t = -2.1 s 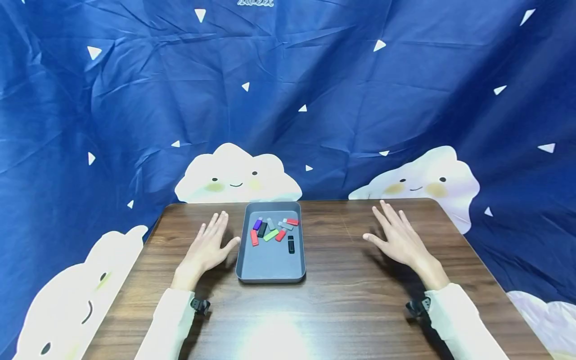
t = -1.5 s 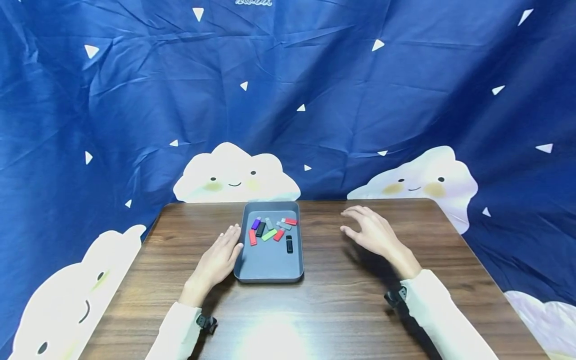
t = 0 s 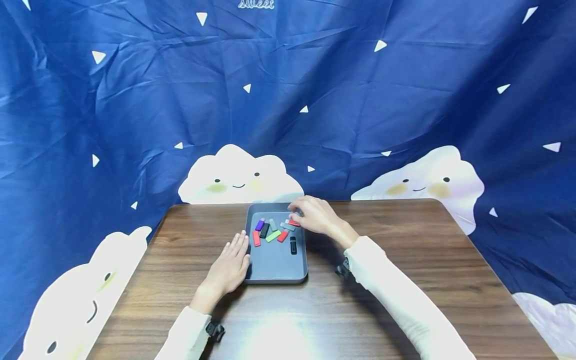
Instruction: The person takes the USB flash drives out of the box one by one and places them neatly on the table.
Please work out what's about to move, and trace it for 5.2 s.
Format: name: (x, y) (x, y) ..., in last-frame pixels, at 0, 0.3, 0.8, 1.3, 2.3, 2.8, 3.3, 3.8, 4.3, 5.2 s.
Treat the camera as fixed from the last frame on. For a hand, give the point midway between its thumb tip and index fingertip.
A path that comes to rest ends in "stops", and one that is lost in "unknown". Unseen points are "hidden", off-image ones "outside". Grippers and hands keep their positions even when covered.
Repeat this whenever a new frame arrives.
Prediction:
right hand: (296, 213) (292, 212) (286, 213) (274, 214) (265, 218) (265, 219) (264, 220) (264, 222) stops

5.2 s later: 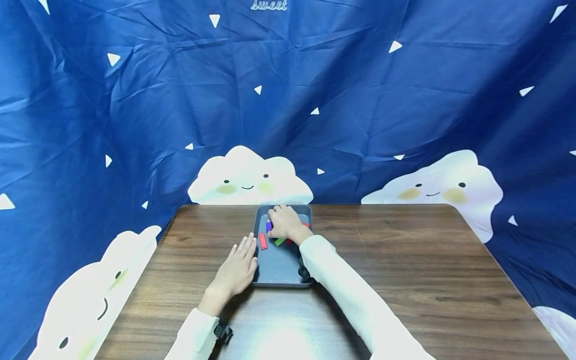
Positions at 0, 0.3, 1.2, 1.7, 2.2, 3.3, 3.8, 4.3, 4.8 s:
purple USB flash drive: (269, 226) (269, 225) (275, 225) (283, 226) (291, 225) (312, 225) (320, 226) (327, 226) (336, 227)
right hand: (276, 225) (276, 224) (281, 224) (291, 224) (298, 225) (319, 224) (326, 224) (335, 224) (343, 226)

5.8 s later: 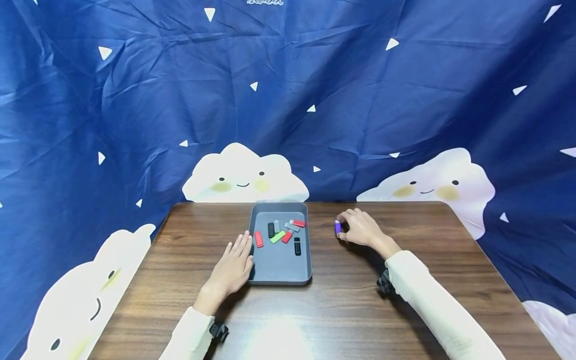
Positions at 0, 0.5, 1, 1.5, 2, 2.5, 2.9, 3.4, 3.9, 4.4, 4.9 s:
right hand: (345, 227) (345, 229) (344, 230) (344, 229) (344, 229) (339, 225) (330, 219) (318, 214) (305, 214) (292, 214) (285, 216)

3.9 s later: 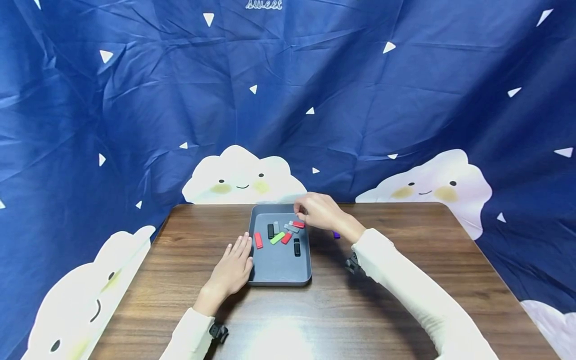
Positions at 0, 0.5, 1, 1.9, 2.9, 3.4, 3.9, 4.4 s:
right hand: (304, 215) (292, 215) (285, 217) (278, 221) (281, 227) stops

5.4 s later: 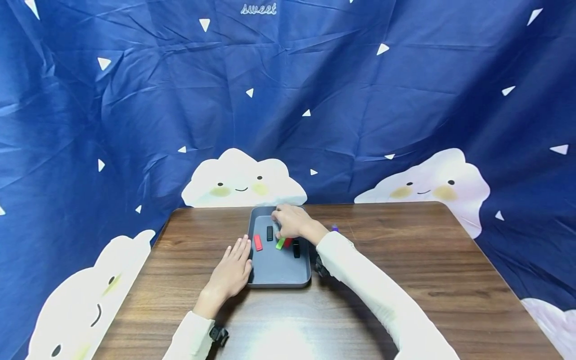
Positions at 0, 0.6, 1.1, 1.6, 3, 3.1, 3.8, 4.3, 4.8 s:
gray USB flash drive: (277, 223) (284, 222) (290, 222) (298, 222) (314, 222) (315, 222) (325, 222) (332, 222) (337, 222)
right hand: (282, 227) (289, 224) (295, 223) (304, 222) (319, 221) unknown

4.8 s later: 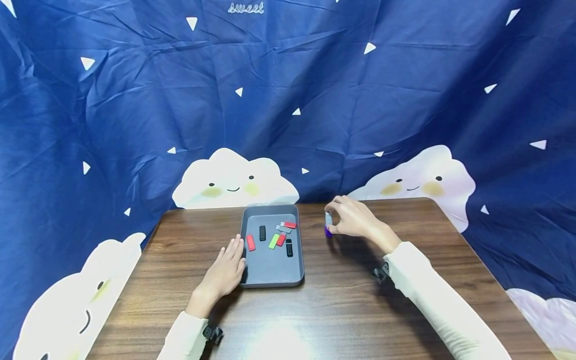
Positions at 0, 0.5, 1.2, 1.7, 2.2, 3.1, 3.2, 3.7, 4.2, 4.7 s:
gray USB flash drive: (328, 220) (333, 222) (338, 223) (339, 224) (341, 226) stops
right hand: (333, 220) (339, 221) (343, 222) (344, 223) (346, 225) stops

